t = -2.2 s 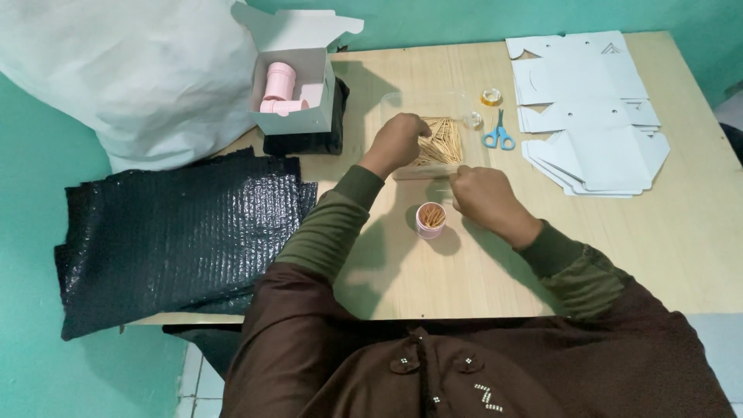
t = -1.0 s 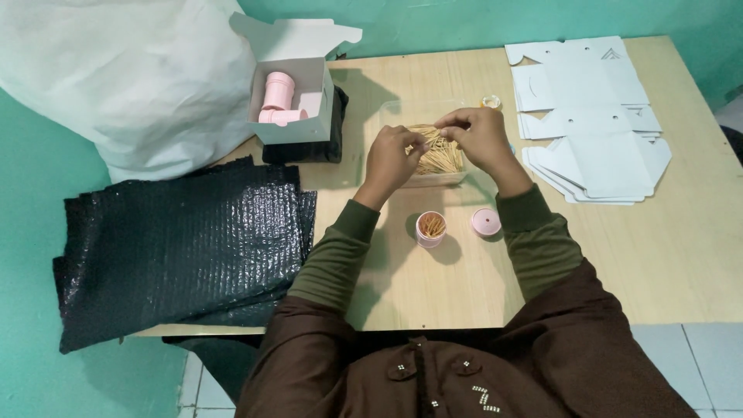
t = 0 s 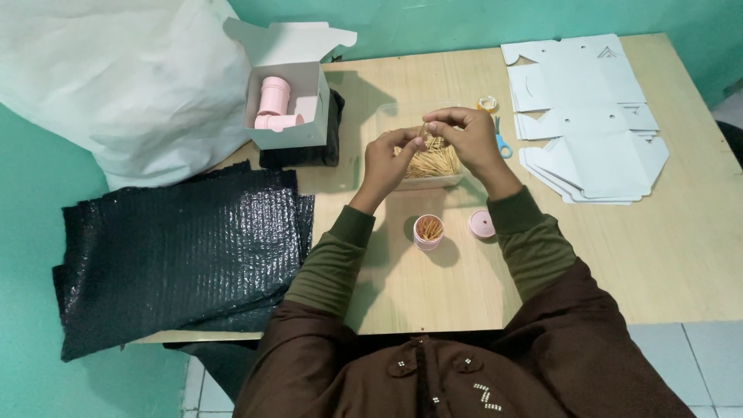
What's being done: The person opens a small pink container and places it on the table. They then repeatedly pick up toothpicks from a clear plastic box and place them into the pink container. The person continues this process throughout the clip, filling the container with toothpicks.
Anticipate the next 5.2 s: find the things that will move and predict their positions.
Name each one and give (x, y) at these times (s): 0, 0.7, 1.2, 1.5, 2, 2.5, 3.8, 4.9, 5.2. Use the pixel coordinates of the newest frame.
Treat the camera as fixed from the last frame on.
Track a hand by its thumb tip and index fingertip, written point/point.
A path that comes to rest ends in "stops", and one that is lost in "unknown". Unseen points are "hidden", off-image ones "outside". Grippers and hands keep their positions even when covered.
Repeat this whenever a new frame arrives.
small bunch of toothpicks: (423, 131) (421, 137) (435, 214) (429, 245) hidden hidden hidden hidden hidden
small bunch of toothpicks: hidden hidden hidden hidden hidden hidden (436, 125) (438, 190) (438, 238)
left hand: (423, 140)/(424, 137) (423, 141)/(422, 138) (439, 223)/(438, 217) (416, 231)/(424, 218) (422, 170)/(424, 164) (424, 171)/(419, 171) (435, 132)/(430, 120) (450, 200)/(435, 151) (444, 255)/(433, 178)
right hand: (429, 125)/(426, 115) (424, 133)/(425, 125) (433, 216)/(437, 202) (429, 243)/(430, 242) (442, 155)/(443, 153) (438, 162)/(446, 167) (440, 127)/(442, 116) (441, 184)/(441, 178) (444, 238)/(442, 235)

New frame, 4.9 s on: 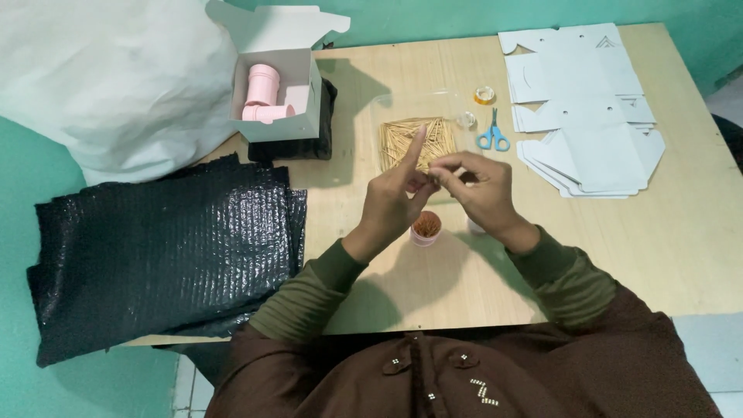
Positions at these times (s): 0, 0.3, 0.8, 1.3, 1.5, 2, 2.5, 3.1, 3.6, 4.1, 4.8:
small bunch of toothpicks: (427, 174) (427, 223) (424, 227) hidden hidden hidden hidden hidden hidden hidden hidden
small bunch of toothpicks: hidden hidden hidden hidden hidden (409, 120) (416, 117) (416, 115) (411, 118) (427, 178) (418, 227)
left hand: (439, 185)/(424, 133) (433, 240)/(422, 162) (418, 189)/(420, 159) (406, 143)/(405, 138) (401, 137)/(399, 137) (401, 116)/(402, 101) (416, 116)/(404, 83) (415, 108)/(412, 104) (406, 102)/(404, 101) (434, 191)/(431, 182) (418, 215)/(419, 199)
right hand: (430, 168)/(431, 162) (433, 223)/(432, 219) (426, 226)/(427, 219) (423, 140)/(424, 142) (423, 137)/(427, 140) (417, 130)/(420, 133) (415, 126)/(413, 123) (416, 124)/(425, 108) (407, 136)/(418, 117) (428, 176)/(421, 159) (422, 230)/(422, 227)

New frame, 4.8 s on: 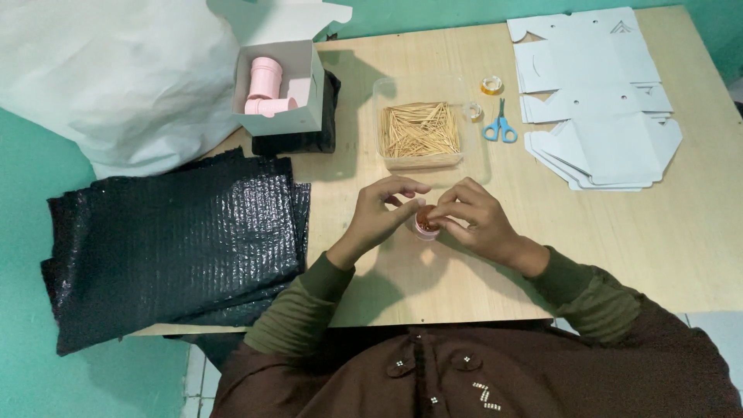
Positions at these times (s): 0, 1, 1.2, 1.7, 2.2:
left hand: (427, 204)/(427, 188) (417, 142)/(410, 137) (414, 125)/(414, 113) (429, 121)/(421, 87) (427, 120)/(419, 81)
right hand: (431, 219)/(430, 216) (428, 132)/(432, 132) (432, 120)/(433, 120) (423, 107)/(427, 104) (428, 98)/(429, 92)

